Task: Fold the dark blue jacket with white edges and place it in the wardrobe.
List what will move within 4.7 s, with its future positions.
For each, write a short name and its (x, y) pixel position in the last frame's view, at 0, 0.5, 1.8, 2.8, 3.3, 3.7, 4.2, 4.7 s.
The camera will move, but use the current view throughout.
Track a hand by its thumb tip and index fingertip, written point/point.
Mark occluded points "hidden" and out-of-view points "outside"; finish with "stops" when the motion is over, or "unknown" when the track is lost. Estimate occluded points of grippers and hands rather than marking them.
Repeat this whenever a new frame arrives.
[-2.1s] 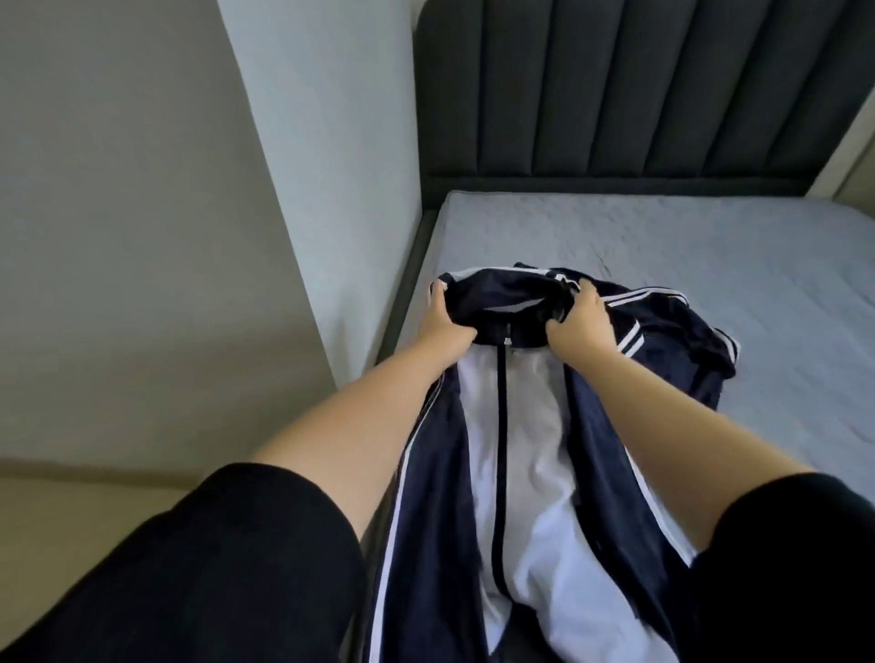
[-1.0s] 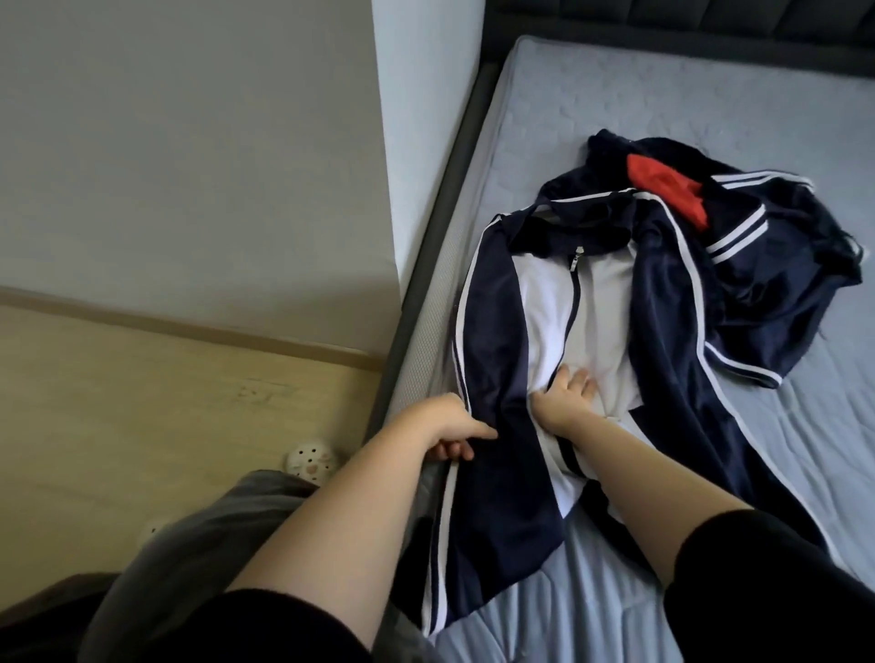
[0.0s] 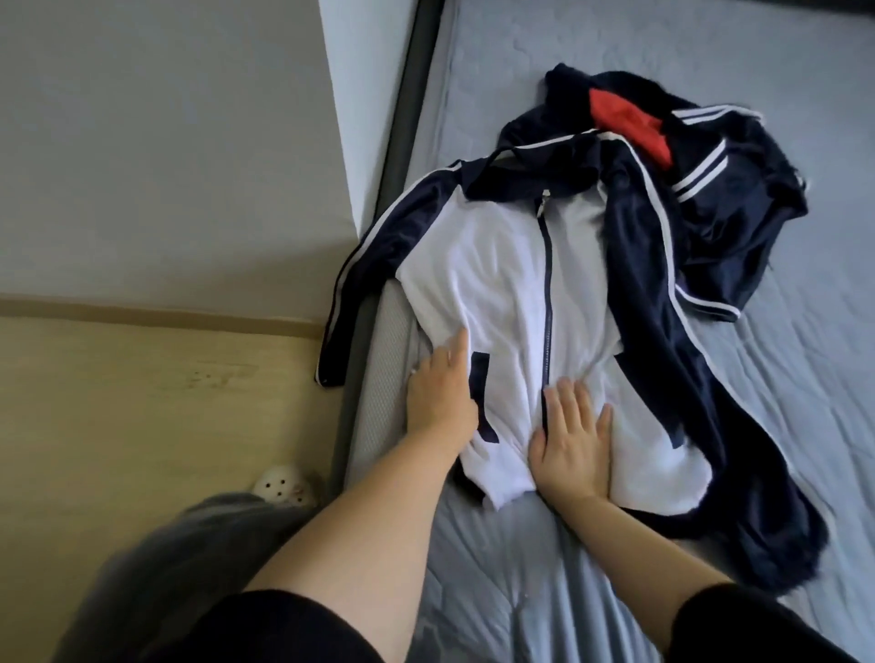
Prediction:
navy and white zip-up jacket: (550, 321) (551, 321) (576, 363) (571, 381) (582, 394) (575, 393) (580, 404) (579, 400)
left hand: (463, 395)/(459, 327) (465, 432)/(474, 435) (430, 512)/(438, 504) (579, 594)/(621, 539) (529, 564)/(583, 520) (542, 580)/(584, 544) (547, 555)/(552, 529) (379, 520)/(359, 482)
right hand: (541, 432)/(548, 402) (545, 419)/(549, 386) (718, 500)/(705, 485) outside/(853, 487) (758, 519)/(769, 540) (731, 559)/(743, 572) (748, 617)/(750, 607) (756, 605)/(756, 565)

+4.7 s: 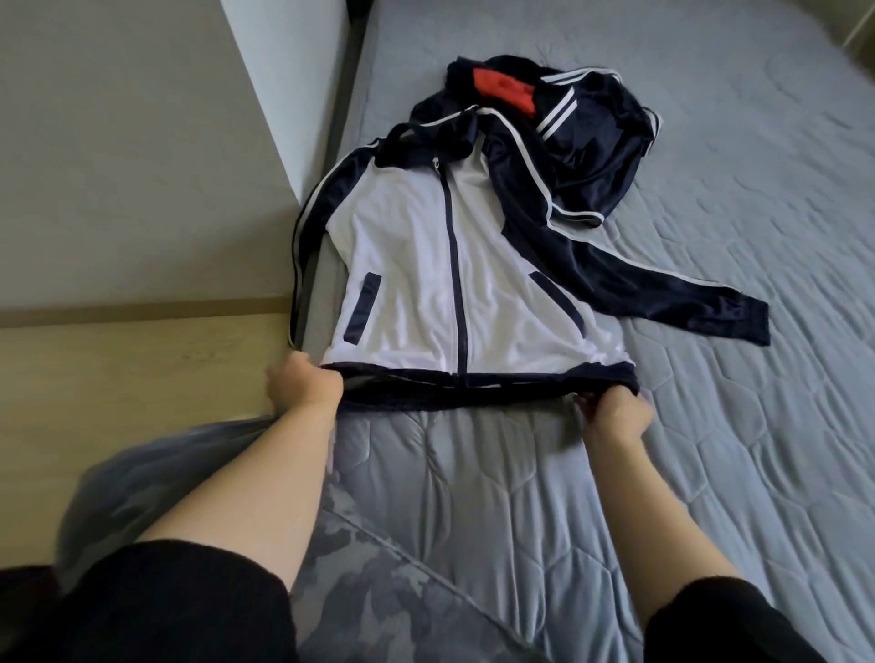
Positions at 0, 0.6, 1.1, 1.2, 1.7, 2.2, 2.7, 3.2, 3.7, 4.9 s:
navy and white zip-up jacket: (454, 271) (456, 283) (457, 288) (457, 287) (458, 286) (457, 284) (454, 286) (447, 297) (445, 295) (457, 302)
left hand: (321, 380)/(307, 362) (372, 411)/(393, 415) (417, 430)/(401, 436) (424, 384)/(409, 405) (428, 372)/(425, 332) (440, 358)/(444, 343) (353, 294)/(382, 300) (425, 346)/(410, 339) (393, 343)/(397, 344) (433, 233)/(425, 234)
right hand: (605, 402)/(605, 376) (611, 431)/(607, 417) (566, 428)/(563, 427) (558, 409)/(551, 406) (599, 318)/(596, 330) (576, 261)/(580, 275) (501, 366)/(475, 358) (503, 324)/(496, 324) (493, 313)/(495, 325) (547, 191)/(557, 175)

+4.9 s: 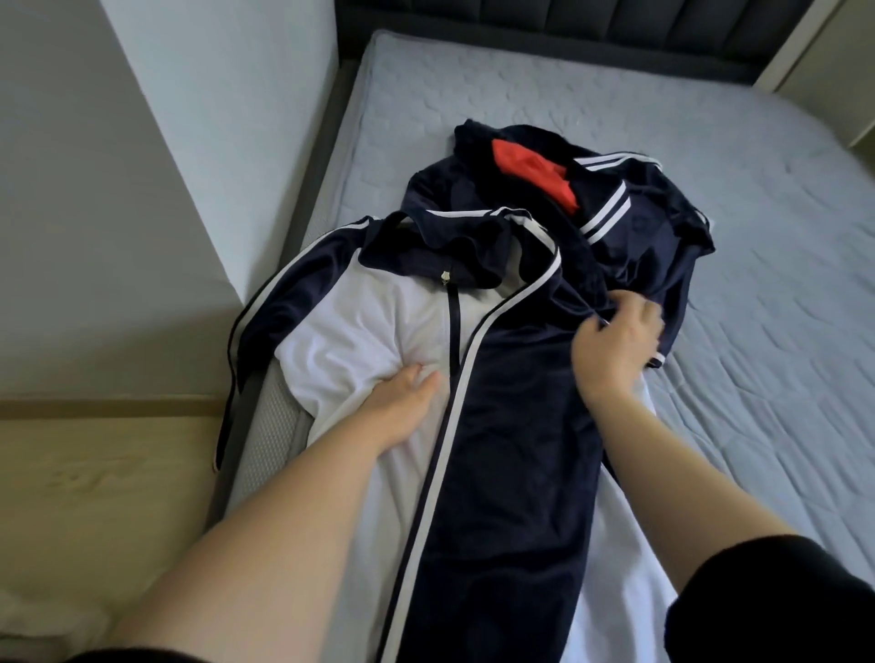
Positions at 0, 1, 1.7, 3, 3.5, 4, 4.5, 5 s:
navy and white zip-up jacket: (465, 472) (454, 477) (471, 491) (469, 484) (474, 492) (470, 489) (477, 491) (475, 481)
left hand: (436, 368)/(421, 358) (441, 380)/(418, 362) (432, 569)/(434, 590) (437, 614)/(437, 558) (483, 588)/(466, 546) (472, 548)/(412, 452) (515, 545)/(528, 526) (472, 547)/(486, 556)
right hand: (600, 322)/(613, 299) (505, 297)/(508, 267) (498, 548)/(501, 495) (649, 583)/(639, 574) (635, 657)/outside (540, 553)/(556, 521) (644, 527)/(632, 512) (622, 525)/(630, 532)

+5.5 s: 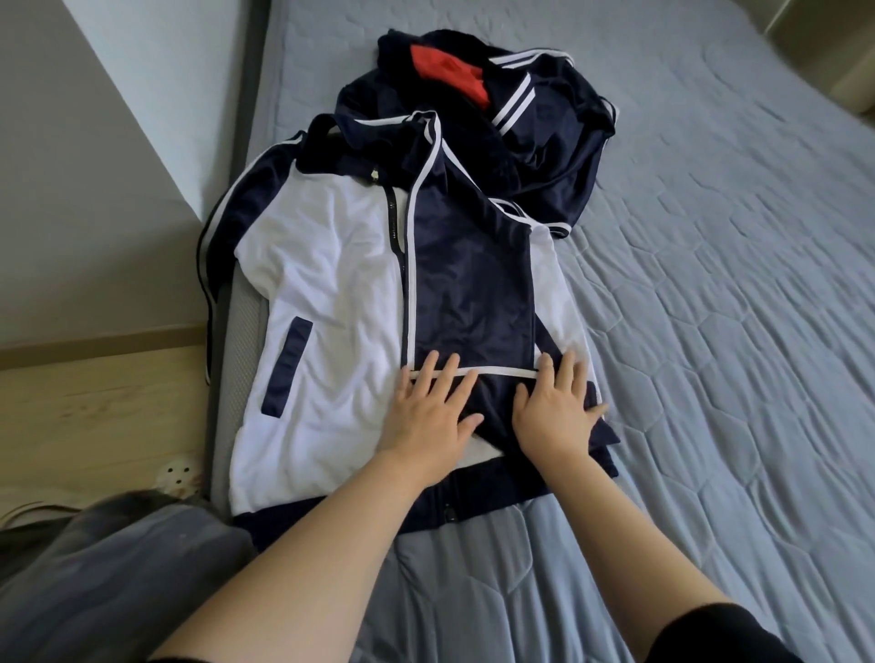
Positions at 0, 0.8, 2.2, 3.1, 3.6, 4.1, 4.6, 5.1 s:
navy and white zip-up jacket: (410, 331) (413, 333) (396, 336) (396, 348) (400, 349) (403, 331) (404, 318) (409, 314)
left hand: (476, 410)/(471, 363) (424, 419)/(427, 369) (275, 478)/(275, 455) (255, 478)/(233, 496) (252, 458)/(232, 490) (240, 348)/(250, 355) (247, 303)/(245, 297) (171, 251)/(210, 253)
right hand: (526, 384)/(547, 356) (473, 399)/(488, 353) (337, 347)/(344, 311) (341, 386)/(349, 353) (335, 397)/(346, 352) (276, 289)/(296, 250) (294, 286)/(301, 246) (295, 288)/(301, 251)

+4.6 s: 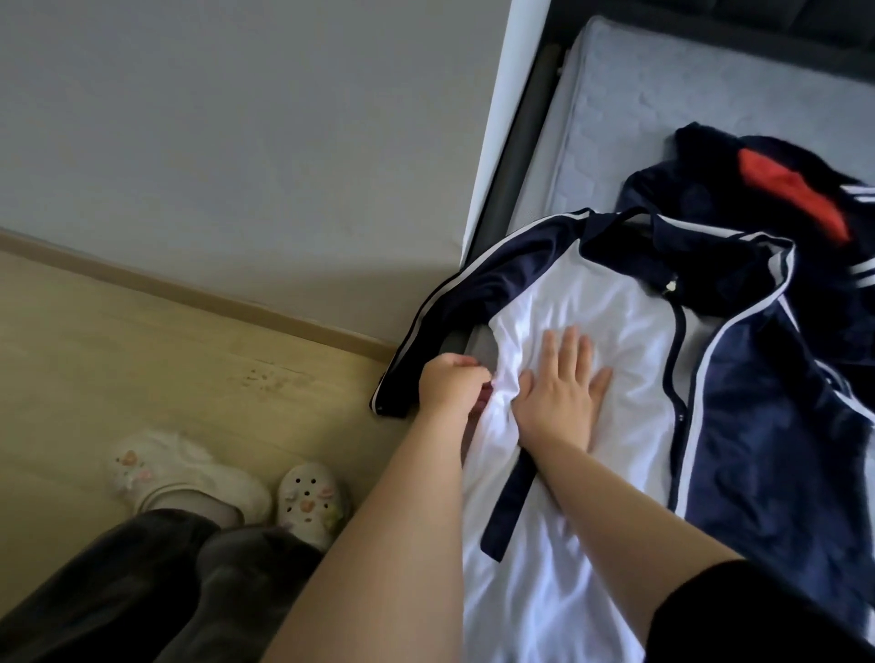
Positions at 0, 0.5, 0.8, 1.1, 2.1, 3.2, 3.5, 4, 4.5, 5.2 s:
navy and white zip-up jacket: (670, 478) (674, 473) (671, 476) (672, 475) (696, 516) (717, 534) (715, 532) (677, 485) (669, 462) (672, 471)
left hand: (481, 374)/(483, 367) (432, 293)/(456, 301) (398, 277)/(416, 277) (340, 287)/(362, 274) (547, 495)/(563, 462) (571, 504)/(567, 481) (537, 498)/(559, 507) (494, 341)/(527, 339) (487, 307)/(519, 302) (495, 328)/(499, 323)
right hand: (531, 372)/(554, 331) (530, 373)/(550, 335) (528, 374)/(547, 337) (526, 374)/(545, 336) (727, 509)/(707, 475) outside (782, 625)/(798, 566) (560, 333)/(589, 308) (617, 327)/(623, 329) (668, 291)/(666, 324)

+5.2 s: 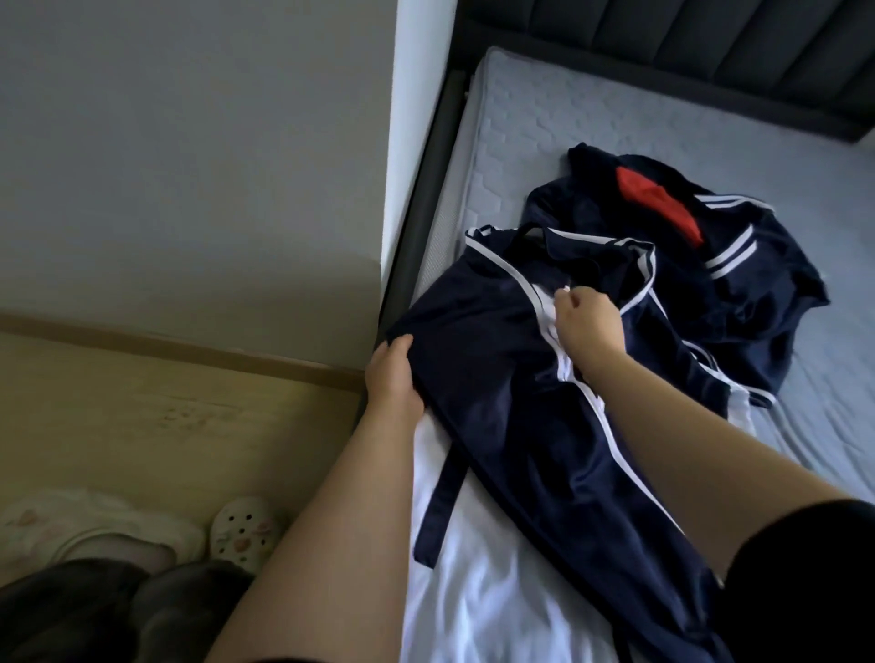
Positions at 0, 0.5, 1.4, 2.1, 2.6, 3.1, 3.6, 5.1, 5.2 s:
navy and white zip-up jacket: (581, 451) (596, 477) (627, 517) (610, 515) (603, 516) (610, 514) (608, 514) (588, 467) (585, 462)
left hand: (417, 339)/(422, 334) (469, 454)/(464, 435) (554, 566)/(562, 553) (445, 615)/(443, 587) (405, 613)/(417, 608) (418, 613)/(426, 600) (455, 594)/(435, 583) (521, 406)/(514, 352) (515, 393)/(511, 343)
right hand: (563, 293)/(564, 321) (645, 448)/(665, 482) (718, 570)/(752, 591) (559, 579)/(558, 601) (533, 576)/(515, 552) (552, 553)/(551, 570) (546, 551)/(577, 605) (589, 356)/(602, 329) (580, 320)/(596, 288)

